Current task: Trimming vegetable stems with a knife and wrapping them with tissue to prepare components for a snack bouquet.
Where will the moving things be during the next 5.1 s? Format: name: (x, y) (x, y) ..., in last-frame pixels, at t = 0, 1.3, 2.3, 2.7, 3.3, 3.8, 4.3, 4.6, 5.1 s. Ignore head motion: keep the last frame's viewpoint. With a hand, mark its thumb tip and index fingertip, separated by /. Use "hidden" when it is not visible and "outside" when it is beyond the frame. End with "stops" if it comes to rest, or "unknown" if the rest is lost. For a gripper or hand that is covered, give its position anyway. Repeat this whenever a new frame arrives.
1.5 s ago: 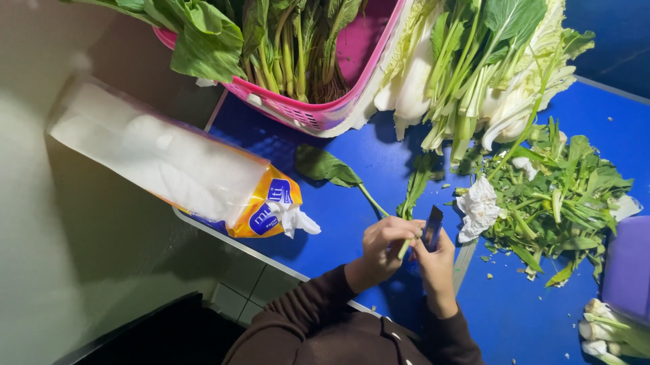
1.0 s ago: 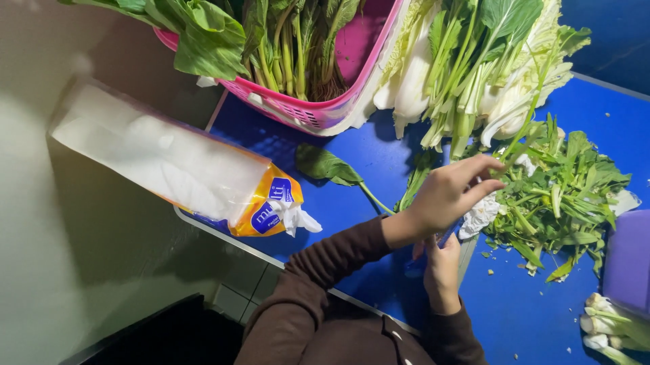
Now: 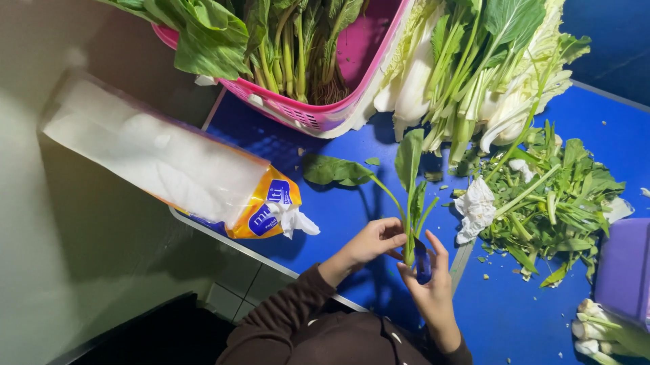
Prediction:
blue utility knife: (422, 262) (459, 274) (445, 228) (470, 239) (510, 257) (495, 256) (462, 256) (457, 246) (511, 250)
leafy green sprig with curved stem: (396, 201) (390, 199) (400, 197) (377, 192) (367, 181) (390, 179) stops
small green leaf with thin stalk: hidden hidden (425, 201) (479, 218) (516, 235) (498, 231) (440, 231) (432, 234) (495, 217)
thin bare green stalk: (426, 216) (472, 256) (551, 190) stops
left hand: (408, 237)/(410, 237) (413, 228)/(412, 219) (418, 244)/(414, 235) (404, 221)/(399, 214) (389, 215)/(389, 207) (386, 219)/(378, 200) (436, 236)/(431, 242) (432, 233)/(426, 247) (415, 219)/(424, 226)
right hand: (401, 266)/(427, 233) (442, 256)/(447, 257) (419, 229)/(426, 226) (458, 221)/(443, 228) (506, 240)/(496, 240) (491, 239)/(489, 249) (437, 251)/(440, 260) (434, 249)/(429, 255) (487, 237)/(491, 241)

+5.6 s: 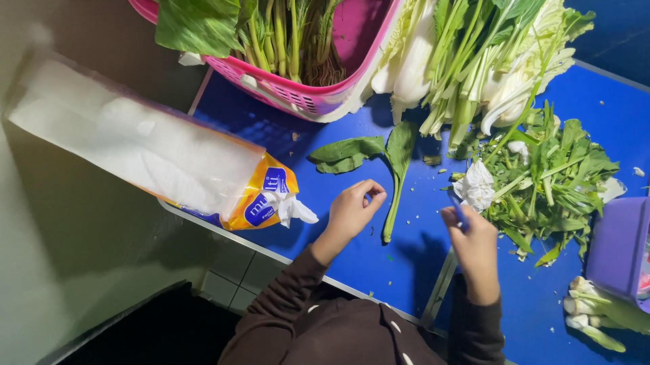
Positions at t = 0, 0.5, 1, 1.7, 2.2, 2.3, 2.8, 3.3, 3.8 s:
blue utility knife: (459, 211) (403, 197) (446, 217) (471, 221) (501, 240) (501, 242) (566, 258) (513, 249) (489, 247)
leafy green sprig with curved stem: (391, 164) (392, 165) (411, 169) (382, 170) (358, 174) (358, 174) (358, 166) (360, 151) (360, 151)
long green leaf with straight stalk: hidden hidden hidden (483, 205) (523, 218) (528, 222) (592, 234) (541, 208) (447, 166)
left hand: (383, 193)/(381, 193) (379, 195)/(378, 199) (421, 226)/(422, 220) (405, 198)/(401, 194) (403, 199)/(398, 194) (403, 200)/(399, 195) (392, 195)/(391, 185) (434, 231)/(444, 225) (455, 233)/(446, 231)
right hand: (443, 211)/(447, 211) (396, 205)/(407, 213) (420, 213)/(425, 214) (454, 210)/(451, 213) (495, 216)/(493, 219) (499, 217)/(495, 216) (564, 229)/(561, 229) (486, 231)/(477, 239) (452, 239)/(456, 228)

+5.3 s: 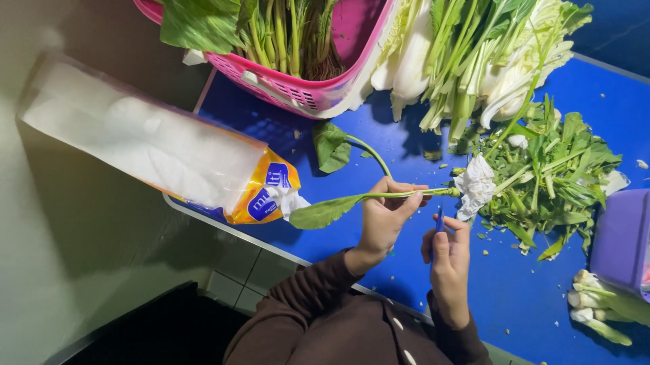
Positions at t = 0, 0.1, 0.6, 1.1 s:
blue utility knife: (440, 221) (440, 218) (454, 213) (460, 220)
left hand: (420, 195)/(412, 196) (421, 196)/(412, 199) (431, 204)/(420, 205) (417, 189)/(409, 193)
right hand: (442, 233)/(436, 220) (441, 231)/(441, 223) (454, 226)/(452, 218) (461, 234)/(458, 224)

